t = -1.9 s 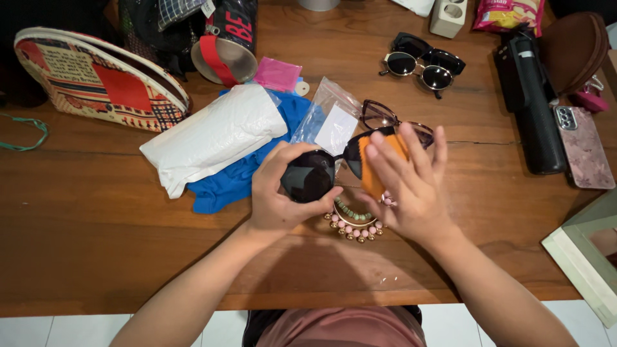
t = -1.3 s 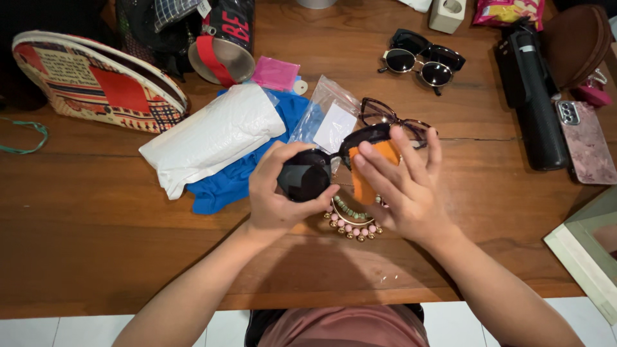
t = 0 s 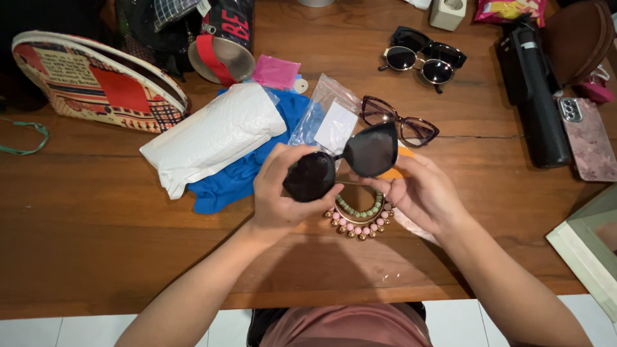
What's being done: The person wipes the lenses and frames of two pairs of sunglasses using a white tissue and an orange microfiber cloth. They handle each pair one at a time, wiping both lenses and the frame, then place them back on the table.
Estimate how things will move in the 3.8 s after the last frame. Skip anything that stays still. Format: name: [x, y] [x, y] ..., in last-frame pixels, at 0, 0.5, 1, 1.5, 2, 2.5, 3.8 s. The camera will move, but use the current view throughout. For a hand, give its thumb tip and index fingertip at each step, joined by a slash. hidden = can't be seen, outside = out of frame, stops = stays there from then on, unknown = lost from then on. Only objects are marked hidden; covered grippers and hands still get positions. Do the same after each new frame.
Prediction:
black sunglasses: [339, 158] [349, 161] [351, 166] [346, 166] [343, 160] stops
orange microfiber cloth: [400, 162] [411, 161] [420, 157] [419, 161] [429, 144] [384, 167] [402, 175]
left hand: [339, 185]/[313, 150] [347, 189]/[327, 152] [349, 191]/[328, 157] [345, 191]/[339, 154] [342, 185]/[329, 150] stops
right hand: [399, 158]/[376, 146] [408, 154]/[385, 144] [407, 159]/[394, 149] [413, 156]/[388, 149] [425, 145]/[418, 134] [367, 192]/[363, 151] [370, 183]/[365, 156]

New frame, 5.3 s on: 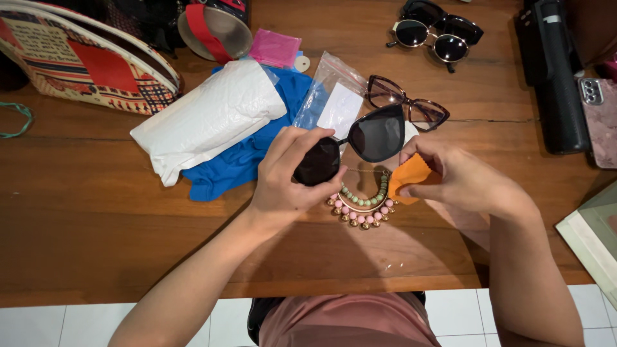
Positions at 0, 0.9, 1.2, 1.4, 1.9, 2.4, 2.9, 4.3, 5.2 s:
black sunglasses: [343, 142] [351, 152] [361, 165] [363, 167] [357, 164] [344, 149] [344, 150] [329, 136] [342, 147]
orange microfiber cloth: [410, 176] [401, 181] [398, 167] [396, 170] [385, 172] [386, 140] [383, 135] stops
left hand: [340, 169]/[329, 132] [345, 177]/[339, 141] [352, 187]/[349, 152] [355, 192]/[352, 155] [351, 188]/[345, 150] [342, 176]/[330, 140] [340, 176]/[329, 140] [330, 164]/[313, 129] [341, 173]/[328, 139]
right hand: [405, 192]/[399, 165] [421, 181]/[419, 173] [414, 171]/[414, 158] [406, 161]/[415, 143] [396, 165]/[387, 153] [369, 183]/[388, 125] [366, 180]/[383, 118] [354, 188]/[382, 118] [354, 189]/[378, 119]

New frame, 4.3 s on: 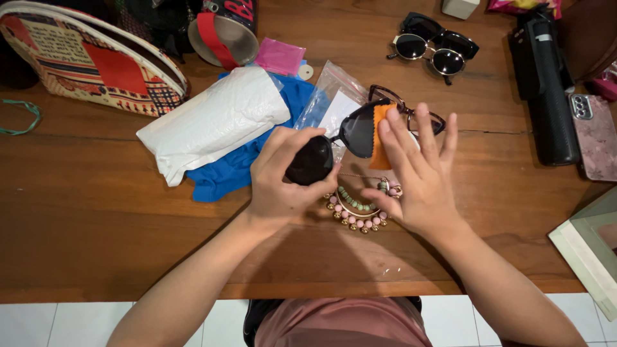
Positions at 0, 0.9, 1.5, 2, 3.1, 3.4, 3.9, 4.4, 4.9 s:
black sunglasses: [335, 139] [346, 149] [342, 145] [334, 157] [338, 141] [336, 138] [333, 135] [326, 129] [325, 129]
orange microfiber cloth: [381, 138] [383, 137] [382, 139] [362, 146] [379, 136] [386, 135] [385, 134] [381, 137] [379, 138]
left hand: [334, 166]/[319, 131] [345, 175]/[333, 141] [341, 172]/[328, 137] [342, 180]/[329, 139] [337, 167]/[323, 132] [335, 165]/[320, 130] [335, 164]/[316, 127] [329, 159]/[309, 121] [330, 159]/[311, 123]
right hand: [357, 190]/[385, 122] [357, 191]/[381, 124] [355, 190]/[381, 126] [334, 213]/[344, 153] [348, 200]/[369, 134] [363, 183]/[384, 123] [364, 181]/[381, 125] [368, 182]/[385, 126] [362, 187]/[378, 131]

